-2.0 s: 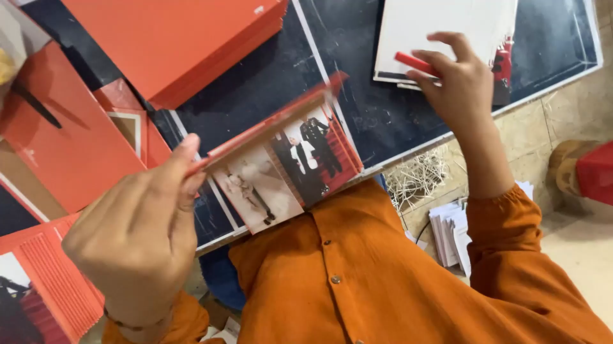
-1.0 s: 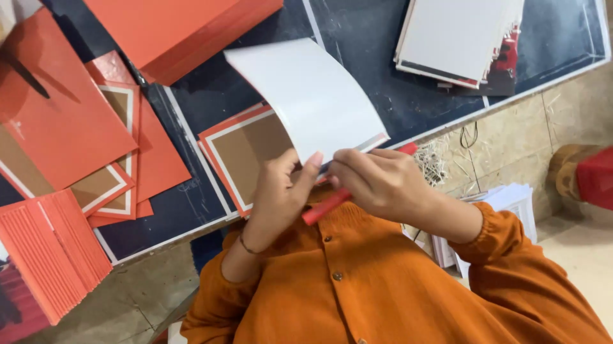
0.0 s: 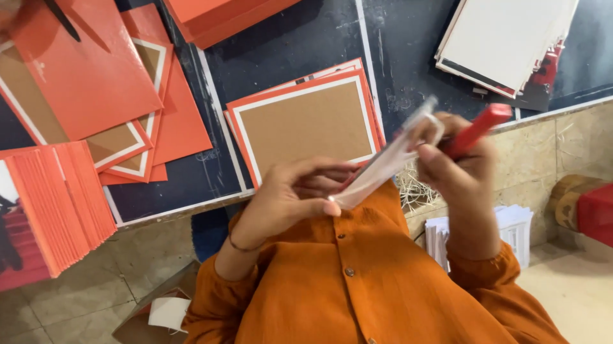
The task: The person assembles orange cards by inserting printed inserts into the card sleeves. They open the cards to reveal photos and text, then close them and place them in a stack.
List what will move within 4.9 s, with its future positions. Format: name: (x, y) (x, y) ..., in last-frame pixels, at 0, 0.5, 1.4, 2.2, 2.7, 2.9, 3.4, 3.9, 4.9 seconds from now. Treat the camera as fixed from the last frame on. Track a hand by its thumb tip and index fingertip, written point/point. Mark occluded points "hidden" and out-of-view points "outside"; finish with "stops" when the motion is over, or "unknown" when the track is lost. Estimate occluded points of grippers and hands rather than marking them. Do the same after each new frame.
red utility knife: (471, 134) (331, 213) (500, 195) (388, 186) (506, 74) (467, 72) (438, 136) (399, 111) (369, 112)
folded wedding photo invitation insert: (383, 158) (326, 151) (219, 151) (294, 85) (306, 103) (319, 116) (298, 151) (302, 126) (302, 121)
white tape backing strip: (433, 126) (356, 152) hidden hidden hidden hidden hidden hidden hidden
left hand: (346, 216)/(352, 164) (313, 195)/(309, 195) (184, 182)/(182, 191) (294, 182)/(204, 133) (150, 159)/(216, 128) (206, 159)/(224, 132) (214, 164)/(225, 170) (243, 152)/(233, 165) (243, 154)/(233, 164)
right hand: (422, 148)/(431, 149) (326, 218)/(338, 212) (490, 186)/(497, 185) (312, 193)/(287, 173) (427, 105)/(444, 80) (413, 109)/(419, 98) (398, 134)/(389, 132) (371, 111)/(382, 89) (365, 106)/(366, 85)

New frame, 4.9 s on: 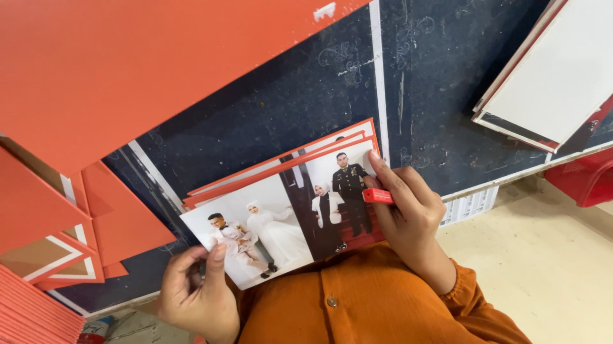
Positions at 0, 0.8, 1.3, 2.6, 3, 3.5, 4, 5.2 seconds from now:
red utility knife: (379, 196) (389, 188) (388, 186) (428, 205) (411, 194) (400, 188) (391, 205) hidden
folded wedding photo invitation insert: (292, 214) (298, 217) (295, 217) (292, 218) (291, 213) (291, 209) (296, 227) (288, 214)
left hand: (218, 241)/(207, 251) (220, 236)/(211, 245) (212, 236)/(211, 245) (219, 231)/(212, 243) (219, 228)/(209, 244) (220, 229)/(209, 245) (230, 254)/(205, 264) (224, 237)/(199, 253)
right hand: (372, 178)/(377, 157) (375, 170)/(378, 150) (373, 169)/(376, 150) (387, 216)/(379, 189) (376, 217)/(389, 218) (379, 206)/(395, 214) (369, 222)/(395, 203) unknown

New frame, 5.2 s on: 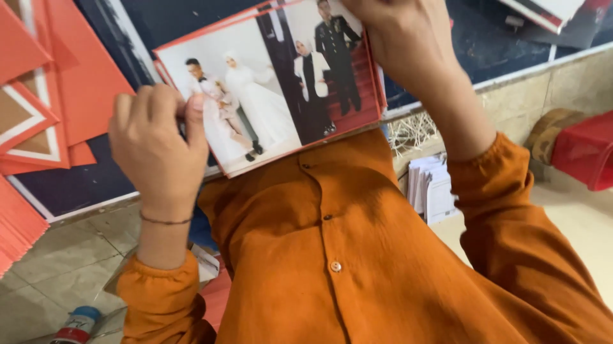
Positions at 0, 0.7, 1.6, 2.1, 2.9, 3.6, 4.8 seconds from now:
red utility knife: hidden hidden (343, 87) (309, 66) (363, 47) hidden (377, 106)
folded wedding photo invitation insert: (275, 84) (224, 97) (266, 122) (274, 131) (299, 137) (273, 128) (287, 119)
left hand: (204, 94)/(178, 120) (237, 161)/(192, 159) (291, 132)/(266, 87) (302, 145)/(258, 99) (296, 116)/(240, 60) (146, 157)/(116, 143) (150, 155)/(125, 145)

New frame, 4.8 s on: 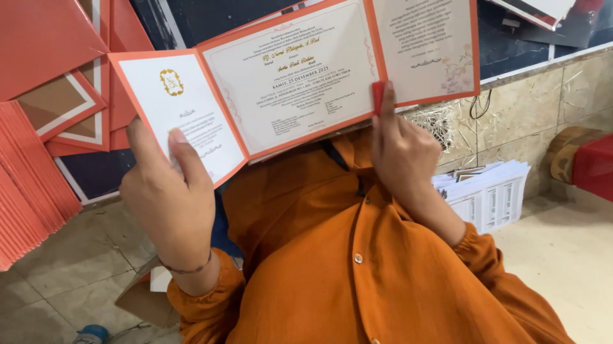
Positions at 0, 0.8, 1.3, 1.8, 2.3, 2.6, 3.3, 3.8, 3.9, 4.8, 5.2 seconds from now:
red utility knife: (378, 97) (304, 90) (300, 90) (412, 4) outside outside (489, 52) (481, 52) (481, 57) (439, 44) (490, 24)
folded wedding photo invitation insert: (292, 78) (291, 66) (291, 52) (309, 74) stops
orange card cover board: hidden outside outside outside outside outside (254, 16) (256, 25) (251, 27) (252, 22) (305, 5)
left hand: (172, 135)/(151, 127) outside outside outside (257, 47)/(268, 34) (203, 82)/(133, 46) (193, 109)/(183, 149) (195, 113)/(189, 139) (194, 114)/(190, 165) (196, 105)/(190, 140) (276, 173)/(103, 24)
right hand: (374, 115)/(388, 86) (300, 97)/(288, 77) (298, 94)/(295, 75) outside (374, 38)/(382, 24) (404, 57)/(441, 74) (419, 53)/(426, 24) (411, 56)/(427, 78) (413, 61)/(425, 69) (382, 52)/(392, 71) (454, 7)/(440, 5)

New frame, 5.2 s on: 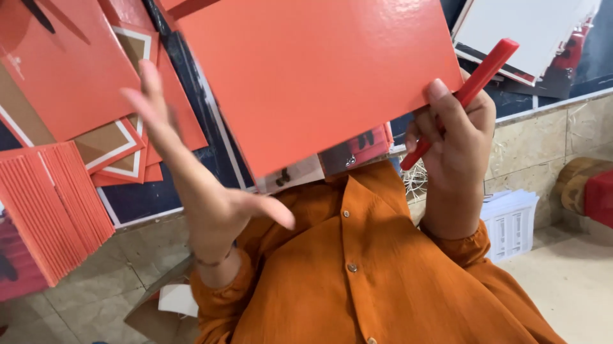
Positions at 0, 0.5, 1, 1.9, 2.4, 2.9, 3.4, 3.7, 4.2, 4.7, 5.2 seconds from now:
red utility knife: (464, 100) (538, 56) (511, 42) (357, 186) (400, 143) (559, 173) (518, 176) (501, 175) (554, 94) (499, 123) (412, 122)
orange card cover board: (316, 72) (321, 151) (291, 124) (291, 124) (291, 124) (291, 124) (291, 124) (291, 124) (293, 136) (301, 125) (291, 84)
folded wedding photo invitation insert: (522, 33) (522, 33) (529, 21) (424, 60) (374, 132) (235, 149) (142, 120) (255, 119) (389, 47) (410, 158) (297, 113)
white tape backing strip: hidden hidden hidden hidden (348, 151) (528, 102) hidden hidden hidden hidden hidden
left hand: (287, 215)/(170, 113) (228, 180)/(239, 164) (259, 145)/(220, 124) (334, 152)/(347, 164) (332, 169)/(335, 176) (161, 174)/(150, 220) (155, 194)/(120, 205) (306, 172)/(282, 152) (329, 162)/(331, 138) (285, 154)/(300, 129) (246, 163)/(235, 179)
right hand: (434, 87)/(424, 83) (496, 44)/(501, 45) (507, 39)/(508, 40) (348, 170)/(351, 166) (363, 172)/(368, 168) (584, 124)/(585, 131) (501, 170)/(507, 170) (449, 169)/(459, 148) (500, 77)/(510, 68) (538, 108)/(517, 112) (375, 110)/(391, 83)

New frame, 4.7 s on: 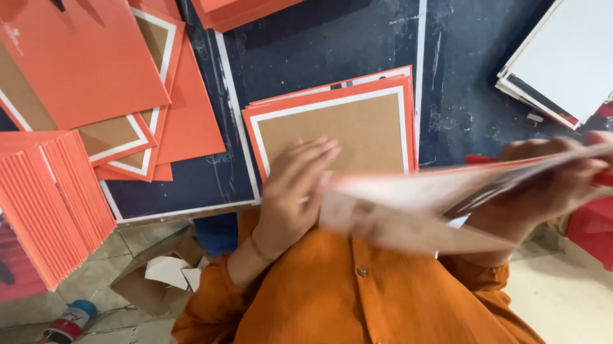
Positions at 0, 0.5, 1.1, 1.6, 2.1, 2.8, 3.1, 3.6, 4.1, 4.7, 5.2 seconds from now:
red utility knife: (536, 168) (452, 159) (418, 133) (418, 129) (419, 127) (427, 124) (422, 122) (412, 123) (463, 136) (443, 153) (432, 149)
orange card cover board: (330, 139) (326, 96) stops
folded wedding photo invitation insert: (445, 201) (334, 166) (328, 145) (330, 141) (331, 140) (334, 142) (334, 142) (332, 146) (331, 141) (329, 146) (327, 146)
left hand: (316, 177)/(334, 151) (269, 176)/(255, 191) (257, 155)/(255, 174) (258, 152)/(256, 171) (261, 149)/(256, 168) (263, 141)/(259, 164) (268, 143)/(259, 161) (271, 146)/(261, 165) (269, 143)/(259, 164) (269, 143)/(253, 162) (269, 144)/(254, 162)
right hand: (584, 164)/(558, 160) (413, 137)/(437, 112) (400, 116)/(413, 97) (403, 113)/(412, 95) (403, 111)/(412, 93) (406, 106)/(409, 96) (404, 107)/(412, 92) (413, 110)/(409, 87) (423, 132)/(422, 113) (402, 175)/(412, 179) (396, 173)/(428, 179)

